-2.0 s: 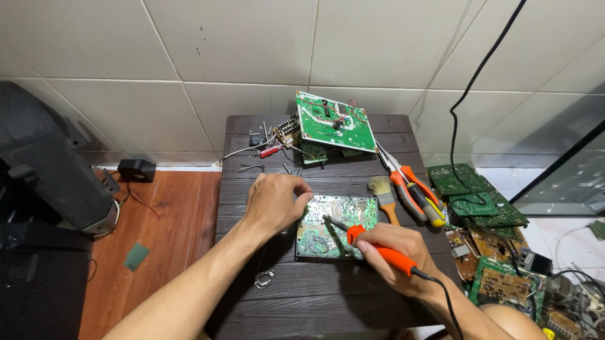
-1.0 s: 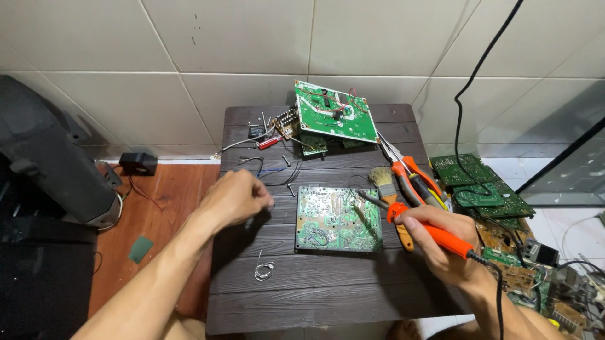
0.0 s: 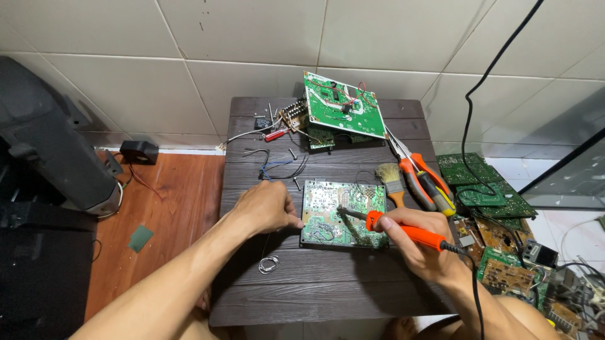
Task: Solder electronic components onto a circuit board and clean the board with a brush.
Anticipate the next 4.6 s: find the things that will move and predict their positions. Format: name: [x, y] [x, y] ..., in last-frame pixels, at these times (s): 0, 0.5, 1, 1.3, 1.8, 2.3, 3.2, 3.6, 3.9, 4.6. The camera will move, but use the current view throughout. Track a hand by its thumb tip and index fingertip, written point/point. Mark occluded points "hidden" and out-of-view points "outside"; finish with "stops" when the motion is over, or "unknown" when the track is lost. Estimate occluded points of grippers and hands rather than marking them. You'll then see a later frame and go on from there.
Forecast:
orange soldering iron: [394, 227] [391, 229] [395, 224] [399, 229] [401, 226] [383, 228] [389, 222] [381, 222] stops
left hand: [305, 229]/[293, 223] [305, 228]/[298, 224] [306, 229]/[300, 226] [304, 231]/[299, 227] [304, 232]/[300, 229] stops
right hand: [386, 221]/[378, 230] [382, 224]/[376, 231] [388, 220]/[380, 226] [390, 222]/[385, 234] [393, 219]/[386, 229] [375, 222]/[369, 230] [382, 216]/[373, 224] [373, 219]/[367, 222] stops

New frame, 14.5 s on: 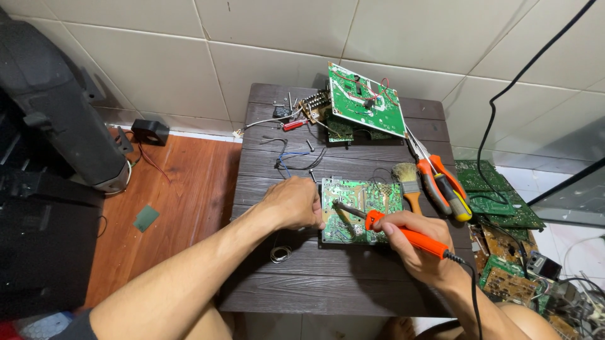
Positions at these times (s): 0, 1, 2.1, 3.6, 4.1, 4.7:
orange soldering iron: [392, 228] [393, 226] [397, 220] [391, 221] [404, 218] [397, 219]
right hand: [387, 225]/[377, 231] [387, 222]/[378, 227] [390, 219]/[381, 218] [385, 220]/[377, 221] [399, 212]/[388, 211] [389, 212]/[379, 211]

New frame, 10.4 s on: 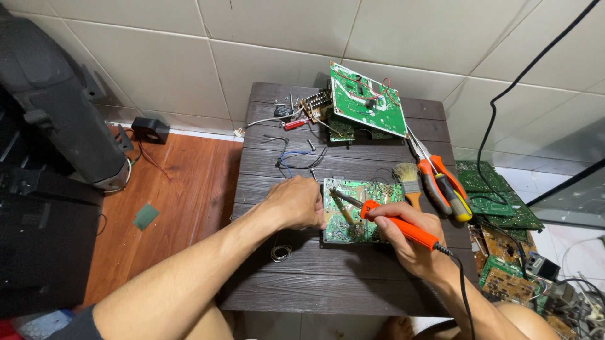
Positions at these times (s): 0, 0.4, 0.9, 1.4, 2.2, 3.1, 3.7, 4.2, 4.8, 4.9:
orange soldering iron: [385, 219] [385, 219] [391, 218] [385, 219] [415, 210] [462, 209] [460, 215] [429, 224] [420, 222] [420, 222]
left hand: [323, 225]/[317, 223] [319, 221]/[317, 222] [321, 221]/[320, 223] [323, 222]/[320, 223] [322, 222]/[319, 224] [331, 220]/[326, 202] [330, 220]/[328, 204] [336, 220]/[334, 202] stops
right hand: [380, 219]/[371, 218] [380, 218]/[372, 217] [385, 212]/[375, 208] [379, 216]/[370, 212] [409, 207]/[397, 202] [487, 190]/[464, 202] [466, 216]/[455, 210] [431, 229]/[420, 222] [422, 226]/[410, 219] [421, 226]/[410, 220]

